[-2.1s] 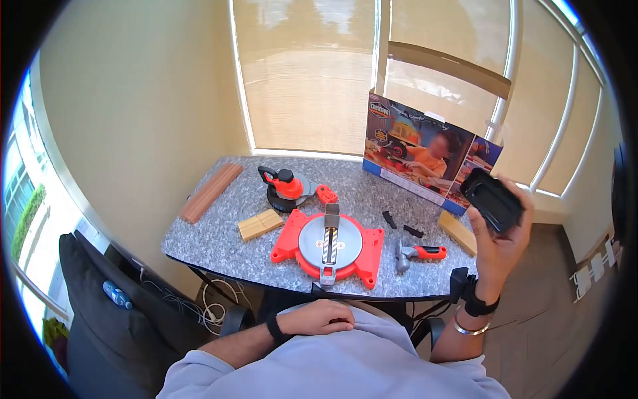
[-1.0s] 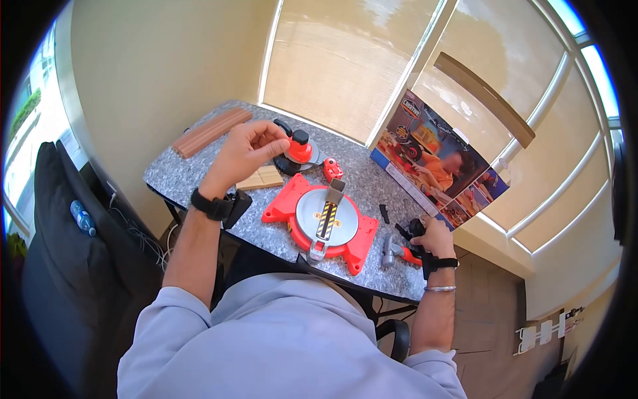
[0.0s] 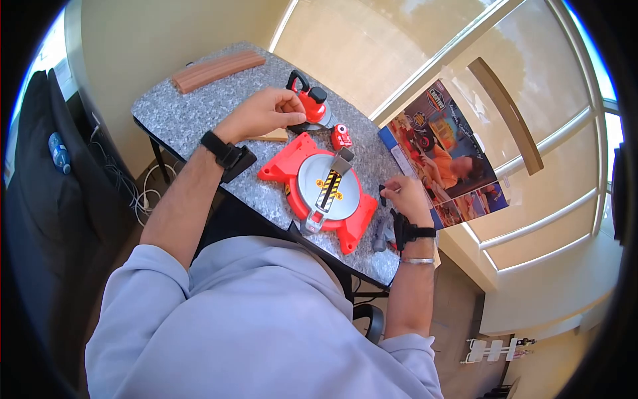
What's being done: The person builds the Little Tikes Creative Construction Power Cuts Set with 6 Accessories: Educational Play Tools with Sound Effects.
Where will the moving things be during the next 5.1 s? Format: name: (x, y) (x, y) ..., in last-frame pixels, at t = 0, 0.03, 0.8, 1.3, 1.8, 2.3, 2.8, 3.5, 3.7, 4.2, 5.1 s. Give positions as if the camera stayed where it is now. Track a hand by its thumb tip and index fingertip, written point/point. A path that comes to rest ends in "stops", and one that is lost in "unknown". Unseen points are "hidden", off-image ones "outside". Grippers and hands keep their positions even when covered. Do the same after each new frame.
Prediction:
small black fence piece: (383, 195) (382, 194) (369, 181) (350, 195) (345, 195) (368, 186) (361, 199) stops
left hand: (304, 116)/(300, 114) (306, 118)/(302, 116) (342, 159)/(341, 149) (350, 179)/(353, 168) (352, 178)/(353, 171) (342, 164)/(343, 159) (327, 138)/(324, 133) (325, 148)/(322, 143) (322, 157)/(320, 148) (316, 165)/(317, 149) (330, 137)/(324, 132)
right hand: (384, 191)/(389, 180) (383, 192)/(387, 181) (371, 180)/(374, 159) (352, 184)/(362, 170) (358, 188)/(358, 178) (378, 193)/(381, 187) (372, 203)/(372, 194) (369, 205)/(371, 203) (367, 205)/(370, 204) (367, 206)/(368, 205) (397, 216)/(401, 208)

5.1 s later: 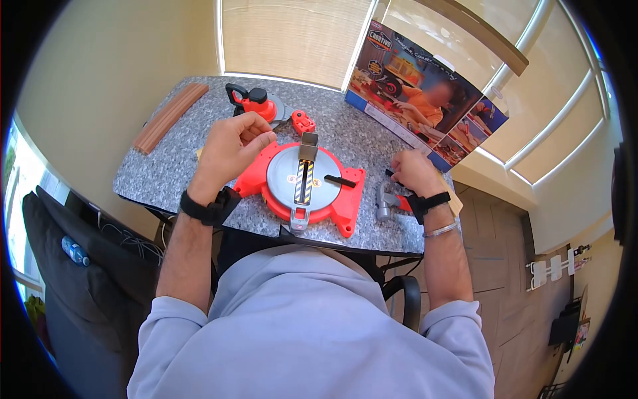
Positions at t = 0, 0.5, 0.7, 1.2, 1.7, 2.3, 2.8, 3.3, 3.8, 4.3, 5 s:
small black fence piece: (390, 174) (390, 172) (389, 160) (342, 178) (331, 182) (292, 142) (288, 159) (286, 159) (284, 161) (284, 168) (285, 176)
left hand: (273, 134)/(266, 131) (271, 133)/(265, 131) (273, 134)/(267, 132) (305, 160)/(302, 151) (317, 192)/(321, 174) (268, 143)/(273, 136) (266, 152)/(273, 147) (263, 151)/(269, 144) (264, 149)/(269, 145) (262, 161)/(269, 156) (263, 172)/(268, 165)
right hand: (394, 175)/(395, 166) (396, 173)/(392, 167) (393, 166)/(390, 158) (359, 176)/(354, 172) (347, 179)/(345, 175) (354, 179)/(362, 173) (357, 179)/(361, 175) (350, 181)/(356, 177) (341, 184)/(347, 179) (357, 172)/(363, 167) (356, 172)/(363, 168)

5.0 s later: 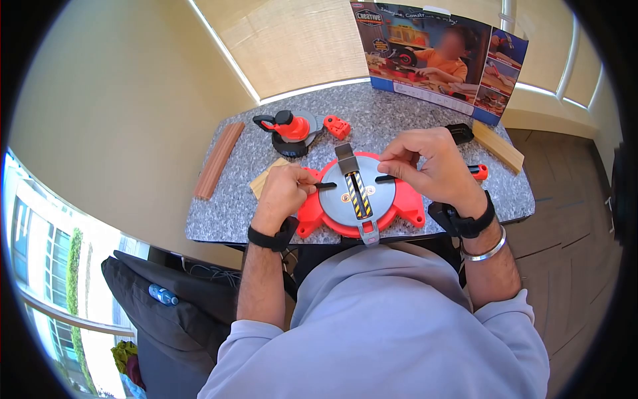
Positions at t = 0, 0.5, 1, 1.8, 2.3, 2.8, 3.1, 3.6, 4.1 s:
red and black toy saw head: (292, 129) (292, 129) (292, 129) (292, 129) (292, 129) (293, 129) (293, 129) (295, 78) (356, 82)
left hand: (310, 186)/(312, 178) (310, 187)/(311, 178) (310, 186)/(311, 177) (310, 186)/(308, 179) (308, 188)/(305, 178) (275, 123)/(261, 104) (276, 134)/(263, 122) (299, 90)/(281, 83) (354, 130)/(361, 115)
right hand: (382, 163)/(388, 157) (385, 163)/(390, 157) (384, 165)/(387, 158) (380, 170)/(380, 162) (379, 169)/(382, 160) (391, 168)/(392, 158) (390, 172)/(395, 162) (380, 170)/(381, 152) (385, 138)/(388, 102)

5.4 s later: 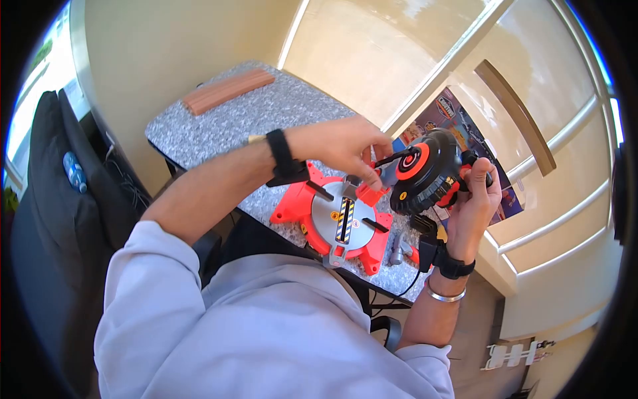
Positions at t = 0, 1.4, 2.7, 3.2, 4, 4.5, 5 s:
red and black toy saw head: (429, 172) (385, 191) (388, 189) (387, 194) (382, 197) (382, 196) (380, 186)
left hand: (374, 187)/(386, 156) (353, 173)/(364, 159) (351, 175)/(359, 164) (350, 172)/(353, 163) (351, 173)/(358, 161) (348, 173)/(353, 162) (349, 166)/(352, 163)
right hand: (481, 155)/(475, 164) (386, 158)/(417, 170) (381, 160)/(413, 177) (383, 168)/(410, 178) (381, 184)/(408, 194) (385, 184)/(411, 193) (388, 191)/(406, 197)

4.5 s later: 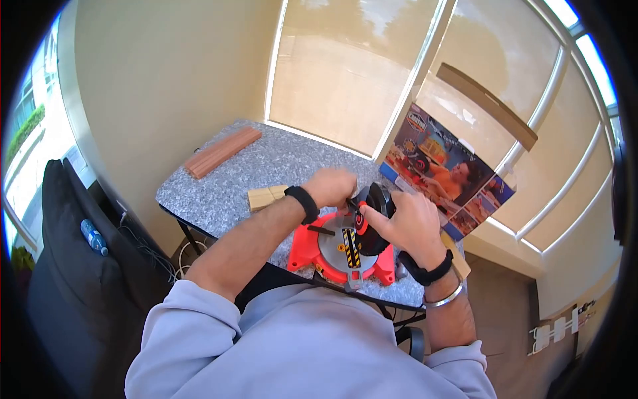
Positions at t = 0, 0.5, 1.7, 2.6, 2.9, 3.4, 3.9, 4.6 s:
left hand: (339, 206)/(342, 195) (339, 199)/(341, 196) (341, 203)/(342, 196) (343, 209)/(339, 196) (341, 207)/(343, 196) (344, 207)/(346, 201) (342, 204)/(347, 193) (328, 245)/(340, 202)
right hand: (367, 208)/(394, 210) (370, 213)/(391, 215) (368, 213)/(395, 217) (374, 216)/(399, 219) (383, 219)/(400, 218) (397, 216)/(406, 213) (399, 220)/(405, 218) (440, 226)/(453, 210)

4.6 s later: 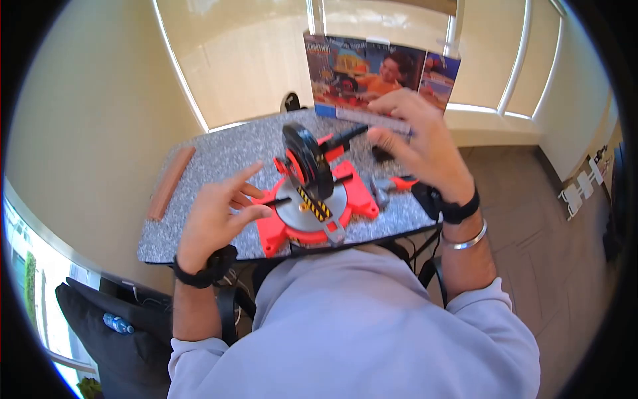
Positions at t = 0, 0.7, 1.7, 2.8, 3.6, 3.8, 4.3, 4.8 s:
light toy wood block with center seam: (218, 199) (218, 199) (218, 199) (226, 189) (317, 202) stops
left hand: (269, 215)/(260, 167) (283, 229)/(272, 189) (289, 232)/(277, 191) (227, 210)/(213, 184) (313, 220)/(305, 193) (310, 220)/(299, 195) (300, 221)/(284, 197) (303, 220)/(292, 192)
right hand: (368, 132)/(377, 107) (351, 237)/(339, 207) (334, 243)/(352, 199) (332, 241)/(359, 202) (331, 232)/(345, 186) (333, 232)/(342, 185) (328, 229)/(342, 177) (331, 228)/(351, 192)

